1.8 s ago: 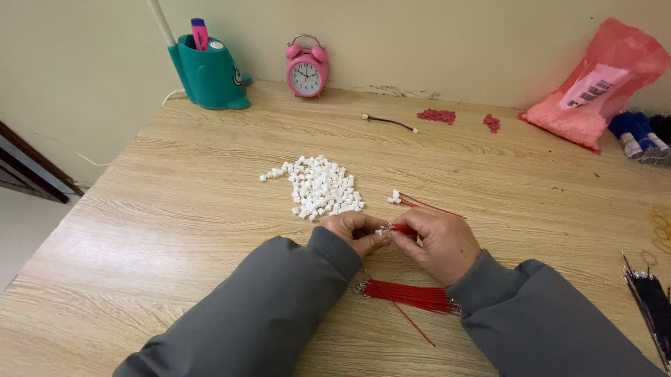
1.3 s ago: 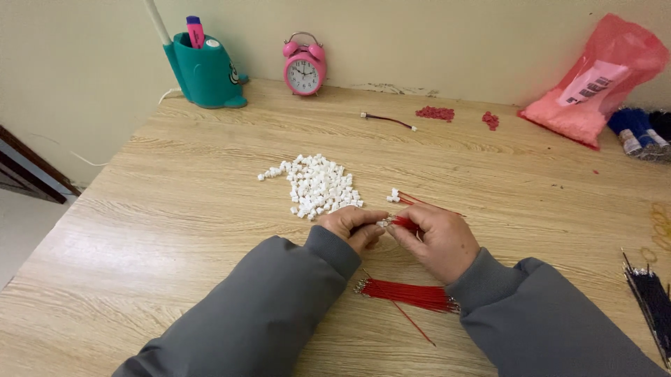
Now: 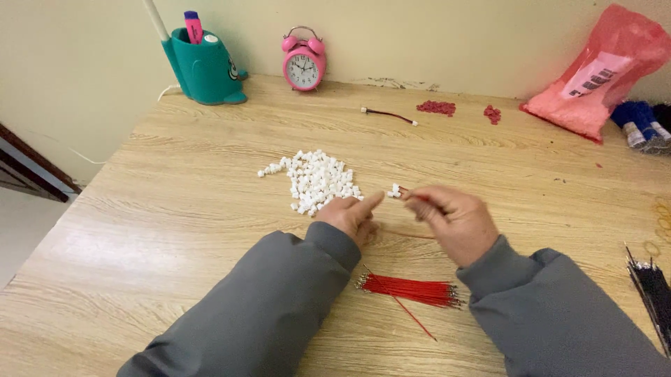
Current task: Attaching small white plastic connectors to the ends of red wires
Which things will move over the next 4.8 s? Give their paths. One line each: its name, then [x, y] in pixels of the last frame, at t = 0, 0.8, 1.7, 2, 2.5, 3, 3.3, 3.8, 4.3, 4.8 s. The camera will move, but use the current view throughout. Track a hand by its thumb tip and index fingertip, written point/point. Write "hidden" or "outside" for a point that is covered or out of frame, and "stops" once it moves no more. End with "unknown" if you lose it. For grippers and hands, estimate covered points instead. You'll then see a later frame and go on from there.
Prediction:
bunch of red wires: [417, 197] [409, 214] [410, 213] [408, 214] [407, 214] [401, 215] [398, 217] [399, 218] [400, 215] [416, 196]
small white connector: hidden hidden [369, 214] [373, 215] [375, 215] [377, 217] [377, 220] [378, 221] [381, 216] [383, 211]
left hand: [372, 223]/[382, 196] [357, 224]/[354, 217] [367, 208]/[370, 205] [368, 207]/[373, 208] [369, 208]/[375, 209] [373, 210]/[377, 210] [374, 212]/[377, 212] [374, 210]/[379, 210] [362, 203]/[366, 193] [343, 220]/[347, 211]
right hand: [408, 198]/[404, 198] [402, 218]/[401, 217] [393, 219]/[391, 216] [393, 219]/[391, 218] [394, 220]/[392, 220] [392, 221]/[395, 223] [390, 224]/[392, 224] [392, 225]/[394, 226] [396, 223]/[398, 223] [411, 199]/[408, 201]

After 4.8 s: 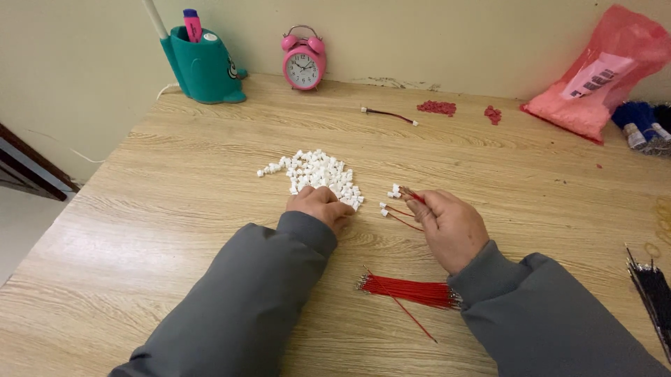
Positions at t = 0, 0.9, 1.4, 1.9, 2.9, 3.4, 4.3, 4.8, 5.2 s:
bunch of red wires: [416, 197] [395, 217] [399, 213] [410, 214] [401, 217] [407, 207] [394, 217] stops
left hand: [343, 220]/[347, 212] [376, 223]/[377, 214] [378, 221]/[377, 215] [371, 216]/[375, 208] [374, 219]/[379, 211] [335, 197]/[340, 183] [353, 213]/[349, 213] [375, 219]/[377, 213] [378, 219]/[376, 216]
right hand: [411, 199]/[408, 201] [388, 223]/[389, 227] [389, 216]/[386, 220] [392, 221]/[390, 216] [388, 226]/[391, 224] [404, 210]/[400, 206] [394, 222]/[393, 225] [391, 220]/[387, 222] [390, 216]/[387, 220]

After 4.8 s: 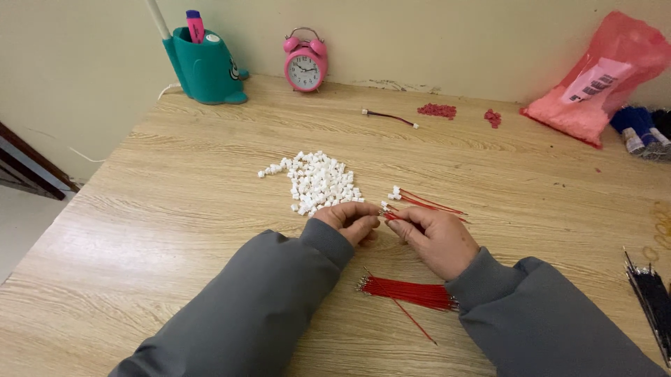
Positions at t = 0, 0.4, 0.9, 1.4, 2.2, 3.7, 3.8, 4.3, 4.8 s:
bunch of red wires: [395, 218] [395, 215] [412, 217] [409, 217] [403, 220] [400, 216] [400, 215] [391, 220] [391, 221]
left hand: [376, 221]/[378, 214] [379, 221]/[377, 217] [374, 218]/[375, 209] [374, 218]/[377, 208] [378, 224]/[377, 214] [357, 212]/[352, 212] [364, 221]/[361, 217] [375, 217]/[375, 211] [376, 218]/[376, 212]

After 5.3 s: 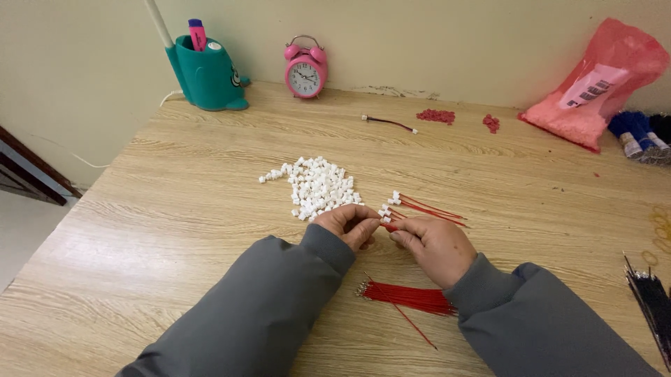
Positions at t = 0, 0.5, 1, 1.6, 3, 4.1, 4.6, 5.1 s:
bunch of red wires: [391, 227] [393, 229] [391, 229] [391, 224] [401, 221] [410, 220] stops

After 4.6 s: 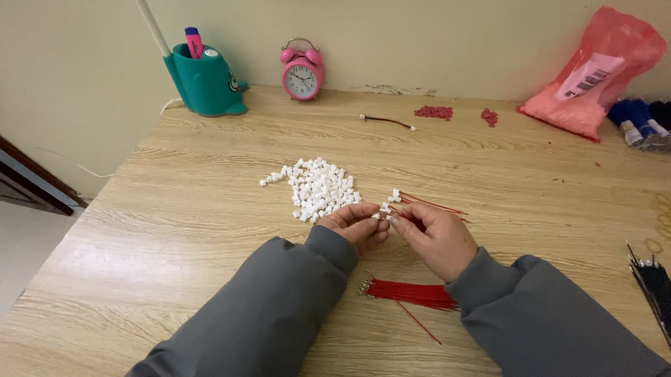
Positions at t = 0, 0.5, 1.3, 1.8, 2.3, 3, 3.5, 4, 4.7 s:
small white connector: [376, 216] [379, 219] [380, 221] [377, 220] [377, 221] [380, 222] [382, 223] [387, 215] [388, 230]
left hand: [377, 222]/[377, 209] [376, 220]/[377, 211] [377, 221]/[376, 213] [374, 221]/[375, 211] [374, 220]/[375, 211] [376, 221]/[375, 213] [378, 223]/[378, 214] [363, 212]/[361, 197] [353, 223]/[357, 216]
right hand: [394, 219]/[392, 219] [391, 219]/[392, 224] [392, 223]/[397, 224] [395, 221]/[394, 225] [393, 221]/[396, 223] [393, 225]/[397, 225] [391, 226]/[393, 226] [399, 217]/[398, 214] [397, 229]/[401, 233]

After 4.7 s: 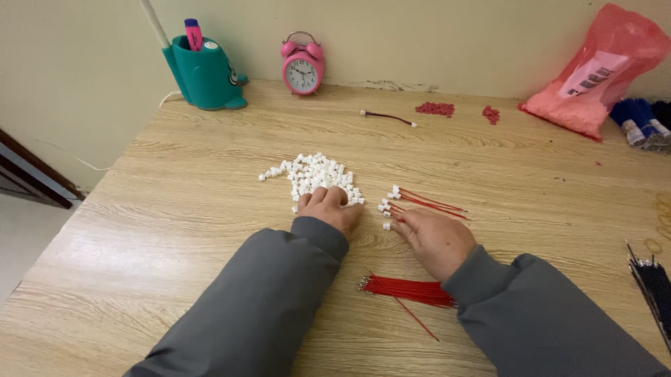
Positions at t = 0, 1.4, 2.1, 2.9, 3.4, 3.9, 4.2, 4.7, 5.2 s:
left hand: [352, 219]/[356, 212] [381, 223]/[379, 217] [374, 222]/[379, 212] [374, 223]/[381, 211] [374, 224]/[379, 216] [375, 221]/[378, 211] stops
right hand: [396, 225]/[400, 230] [390, 222]/[387, 224] [394, 220]/[394, 217] [394, 224]/[394, 221] stops

